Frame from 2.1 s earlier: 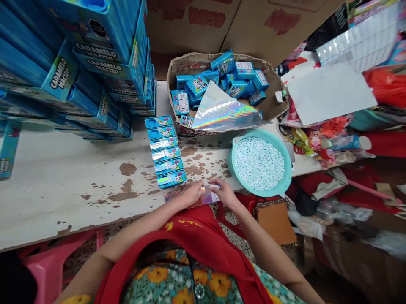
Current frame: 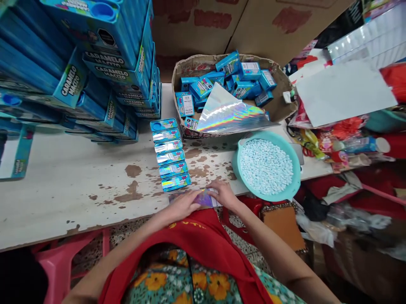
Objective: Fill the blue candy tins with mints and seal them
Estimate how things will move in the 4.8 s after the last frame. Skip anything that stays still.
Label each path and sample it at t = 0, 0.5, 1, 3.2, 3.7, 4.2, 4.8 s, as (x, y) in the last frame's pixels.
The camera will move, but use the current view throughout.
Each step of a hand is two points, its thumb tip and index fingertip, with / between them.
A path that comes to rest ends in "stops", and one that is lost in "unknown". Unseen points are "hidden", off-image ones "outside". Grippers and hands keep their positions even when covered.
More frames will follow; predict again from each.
tray of six blue candy tins: (170, 155) (170, 155) (170, 155) (79, 200) (83, 198) stops
left hand: (198, 206)/(202, 199) (202, 188)/(200, 194) (214, 190)/(213, 199) (63, 188)/(55, 180) (176, 206)/(182, 197) (200, 190)/(198, 194) unknown
right hand: (208, 191)/(207, 188) (210, 204)/(206, 197) (217, 183)/(219, 185) (69, 193)/(89, 172) (206, 193)/(202, 189) (204, 201)/(202, 191) (208, 202)/(205, 199)

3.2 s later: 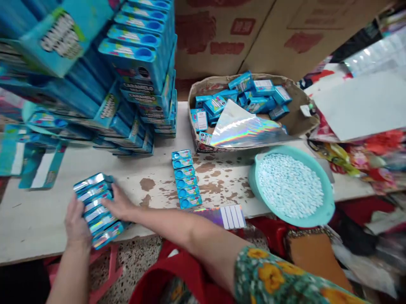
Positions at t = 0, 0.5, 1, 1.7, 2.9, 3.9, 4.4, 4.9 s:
left hand: (87, 199)/(82, 190) (194, 226)/(199, 215) (216, 207)/(214, 212) unknown
right hand: (92, 204)/(110, 183) (225, 212)/(220, 208) (221, 220)/(218, 209) (226, 223)/(222, 219) (195, 198)/(201, 198) (221, 227)/(216, 224) (211, 204)/(213, 205) (195, 188)/(197, 186)

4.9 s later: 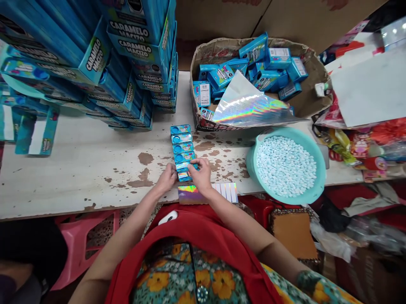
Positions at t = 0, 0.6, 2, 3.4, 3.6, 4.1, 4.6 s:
left hand: (176, 171)/(175, 169) (202, 185)/(201, 189) (172, 164)/(171, 163) (195, 182)/(195, 188) (195, 183)/(195, 189) (195, 183)/(195, 190) (202, 189)/(202, 185)
right hand: (191, 163)/(194, 161) (208, 187)/(207, 183) (199, 153)/(203, 151) (201, 199)/(198, 189) (202, 196)/(200, 188) (201, 198)/(199, 191) (212, 189)/(212, 191)

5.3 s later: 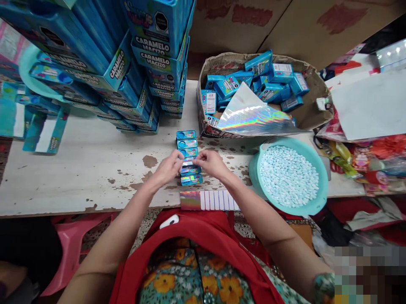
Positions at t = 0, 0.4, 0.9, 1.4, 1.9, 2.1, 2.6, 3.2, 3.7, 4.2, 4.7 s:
holographic sticker sheet: (209, 200) (209, 200) (209, 200) (209, 199) (215, 202) (214, 198) (216, 196) (218, 201) (218, 201) (217, 200) (215, 197)
left hand: (183, 162)/(185, 160) (178, 152)/(179, 151) (187, 165)/(178, 150) (192, 197)/(193, 192) (206, 197)/(203, 195) (206, 194)/(204, 198) (205, 191)/(203, 196) (185, 160)/(186, 158) (177, 148)/(177, 148) (200, 197)/(201, 196) (200, 191)/(200, 197)
right hand: (193, 161)/(198, 163) (190, 152)/(193, 150) (205, 159)/(206, 158) (204, 194)/(205, 196) (213, 195)/(213, 198) (213, 195)/(212, 189) (215, 208)/(210, 204) (197, 155)/(196, 156) (194, 140)/(198, 139) (210, 202)/(207, 193) (208, 206)/(202, 201)

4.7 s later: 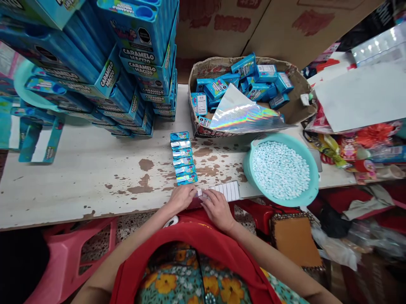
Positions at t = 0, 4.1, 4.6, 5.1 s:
stack of blue candy tin trays: (141, 41) (184, 164) (188, 153) (192, 154)
left hand: (196, 190)/(196, 195) (164, 130)/(168, 133) (158, 144)/(174, 143) (182, 135)/(197, 141)
right hand: (204, 204)/(198, 199) (214, 158)/(191, 157) (212, 143)/(203, 146) unknown

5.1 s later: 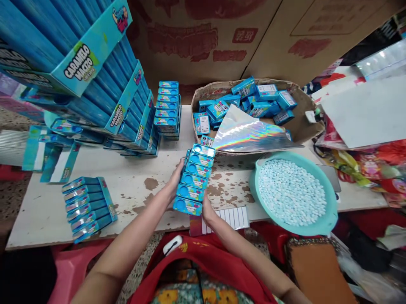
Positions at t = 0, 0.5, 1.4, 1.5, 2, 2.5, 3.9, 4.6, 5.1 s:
holographic sticker sheet: (219, 220) (219, 220) (214, 224) (214, 225) (216, 225) (218, 230) (214, 227) (212, 227) (211, 224)
left hand: (184, 160)/(199, 165) (183, 164)/(202, 163) (196, 216)/(196, 221) (196, 216)/(196, 221) (197, 214)/(197, 219) (196, 218)/(197, 219) (193, 216)/(192, 218) stops

